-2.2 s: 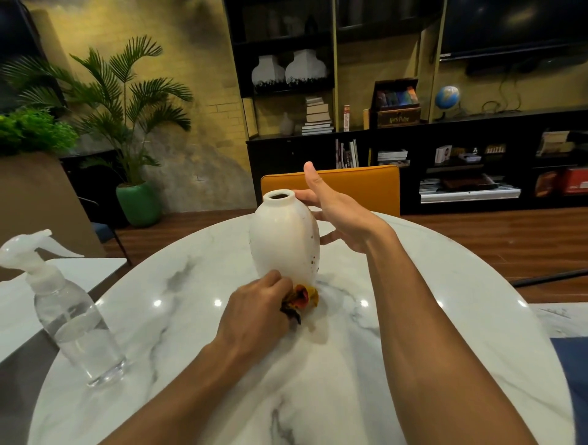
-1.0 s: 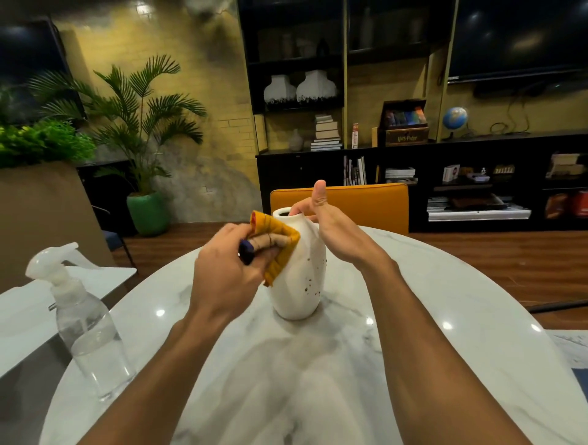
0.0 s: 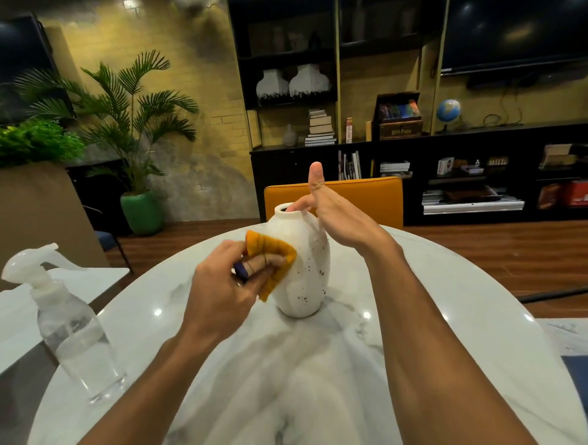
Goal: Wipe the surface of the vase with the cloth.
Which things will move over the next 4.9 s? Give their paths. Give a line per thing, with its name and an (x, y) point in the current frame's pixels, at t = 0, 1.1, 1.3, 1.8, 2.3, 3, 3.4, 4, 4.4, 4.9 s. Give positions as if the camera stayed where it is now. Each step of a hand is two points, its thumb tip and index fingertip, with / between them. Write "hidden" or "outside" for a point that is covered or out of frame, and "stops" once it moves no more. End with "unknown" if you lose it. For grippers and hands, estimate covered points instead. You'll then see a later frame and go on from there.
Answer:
orange patterned cloth: (269, 261) (278, 239) (294, 264) (296, 274) (292, 310) (289, 299) (299, 315) (303, 299) (298, 311) (300, 306)
left hand: (275, 268)/(267, 248) (285, 246)/(273, 235) (296, 277)/(285, 258) (289, 290)/(282, 266) (284, 309)/(284, 300) (280, 311)/(269, 304) (291, 329)/(288, 315) (293, 316)/(286, 302) (287, 322)/(285, 308) (290, 321)/(286, 306)
right hand: (313, 168)/(285, 212) (314, 168)/(282, 212) (314, 168)/(281, 212) (310, 168)/(280, 211) (308, 169)/(281, 211) (303, 171)/(283, 210) (302, 172)/(282, 209) (302, 172)/(282, 209) (291, 194)/(282, 209) (291, 209)/(284, 207)

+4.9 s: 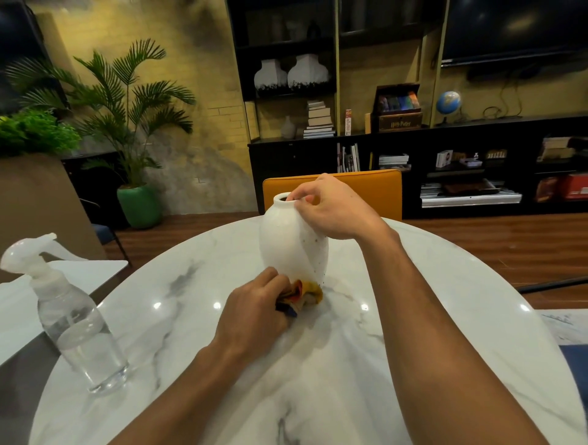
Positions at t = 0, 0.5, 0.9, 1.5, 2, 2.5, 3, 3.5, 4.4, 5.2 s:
white speckled vase: (294, 247) (294, 247) (295, 247) (302, 247) (302, 248) (302, 245) (306, 250) (308, 251) (303, 245) (302, 244)
orange patterned cloth: (300, 296) (293, 301) (293, 300) (292, 276) (271, 210) (309, 270) (319, 220) (319, 217) (310, 281) (310, 300)
left hand: (291, 311)/(287, 296) (284, 311)/(280, 297) (286, 308)/(283, 297) (292, 288)/(284, 273) (270, 211)/(262, 198) (304, 286)/(298, 266) (326, 230)/(311, 212) (323, 224)/(311, 206) (300, 299)/(296, 283) (304, 302)/(293, 297)
right hand: (292, 199)/(285, 197) (296, 199)/(290, 193) (289, 198)/(285, 189) (288, 196)/(296, 204) (314, 158)/(294, 200) (317, 156)/(290, 201) (328, 153)/(296, 206) (331, 152)/(297, 204) (322, 157)/(291, 202) (298, 184)/(293, 197)

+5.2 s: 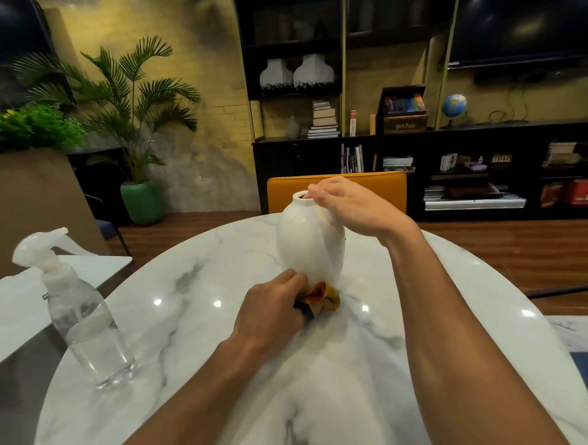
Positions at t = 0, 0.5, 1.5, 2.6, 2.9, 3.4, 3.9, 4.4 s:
orange patterned cloth: (318, 300) (302, 286) (274, 288) (283, 291) (282, 287) (282, 294) (278, 288) (276, 245)
left hand: (312, 302)/(300, 297) (304, 293)/(292, 281) (281, 282)/(273, 290) (296, 308)/(292, 298) (292, 293)/(290, 290) (288, 301)/(289, 303) (286, 296)/(289, 296) (277, 261)/(267, 222)
right hand: (309, 184)/(302, 196) (303, 199)/(306, 200) (305, 196)/(304, 199) (314, 205)/(302, 201) (312, 202)/(305, 203) (303, 202)/(303, 206) (307, 199)/(303, 201) (316, 199)/(305, 201)

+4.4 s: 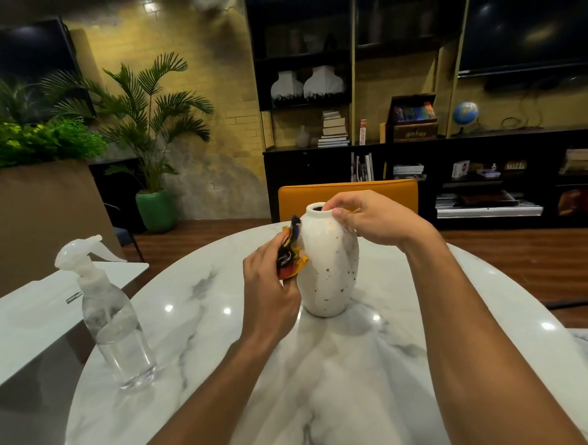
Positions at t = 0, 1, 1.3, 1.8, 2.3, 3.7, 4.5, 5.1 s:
orange patterned cloth: (291, 252) (324, 238) (334, 242) (306, 252) (300, 251) (305, 305) (320, 288) (329, 256)
left hand: (292, 268)/(283, 230) (317, 257)/(320, 224) (332, 270)/(342, 239) (294, 274)/(301, 234) (294, 269)/(293, 235) (285, 322)/(295, 307) (314, 306)/(313, 282) (319, 270)/(330, 251)
right hand: (330, 208)/(320, 210) (337, 206)/(320, 214) (339, 210)/(319, 212) (334, 209)/(317, 212) (335, 209)/(318, 212) (330, 208)/(319, 210) (323, 211)/(317, 214) (341, 170)/(321, 214)

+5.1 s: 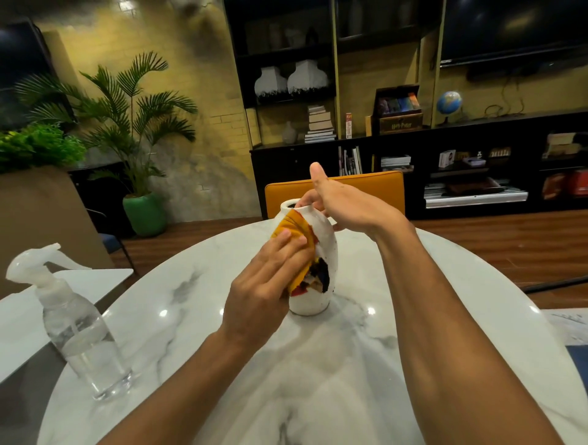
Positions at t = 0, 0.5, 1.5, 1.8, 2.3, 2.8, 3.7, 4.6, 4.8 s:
orange patterned cloth: (302, 252) (298, 241) (337, 295) (334, 299) (300, 309) (267, 286) (256, 230) (292, 229) (281, 222)
left hand: (293, 267)/(304, 246) (287, 257)/(297, 225) (331, 316)/(333, 316) (324, 323)/(327, 320) (293, 324)/(297, 323) (256, 287)/(263, 256) (265, 221)/(251, 214) (299, 259)/(305, 227) (274, 241)/(283, 217)
right hand: (310, 164)/(293, 210) (313, 162)/(292, 206) (293, 184)/(285, 211) (287, 205)/(284, 209) (290, 202)/(287, 206) (287, 200)/(295, 206) (285, 202)/(288, 207) (302, 163)/(284, 210) (296, 169)/(284, 209)

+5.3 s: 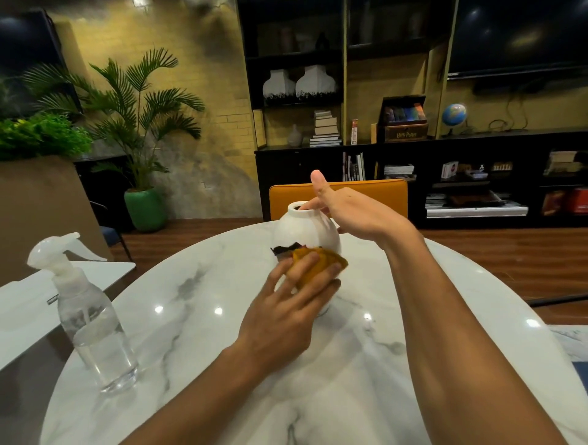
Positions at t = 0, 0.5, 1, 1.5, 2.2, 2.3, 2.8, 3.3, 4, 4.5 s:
orange patterned cloth: (311, 263) (285, 228) (299, 259) (296, 291) (300, 291) (304, 304) (315, 312) (312, 315) (269, 297) (280, 318)
left hand: (311, 299)/(335, 275) (284, 252)/(284, 223) (279, 287)/(306, 265) (284, 307)/(298, 297) (285, 312)/(304, 296) (286, 324)/(310, 310) (303, 332)/(321, 317) (303, 319)/(323, 303) (272, 295)/(269, 295) (284, 307)/(283, 313)
right hand: (313, 171)/(297, 210) (312, 173)/(297, 211) (310, 173)/(296, 212) (312, 174)/(296, 213) (300, 205)/(296, 211) (301, 207)/(298, 209) (302, 206)/(299, 209) (302, 207)/(299, 211) (300, 207)/(300, 210) (287, 203)/(301, 208)

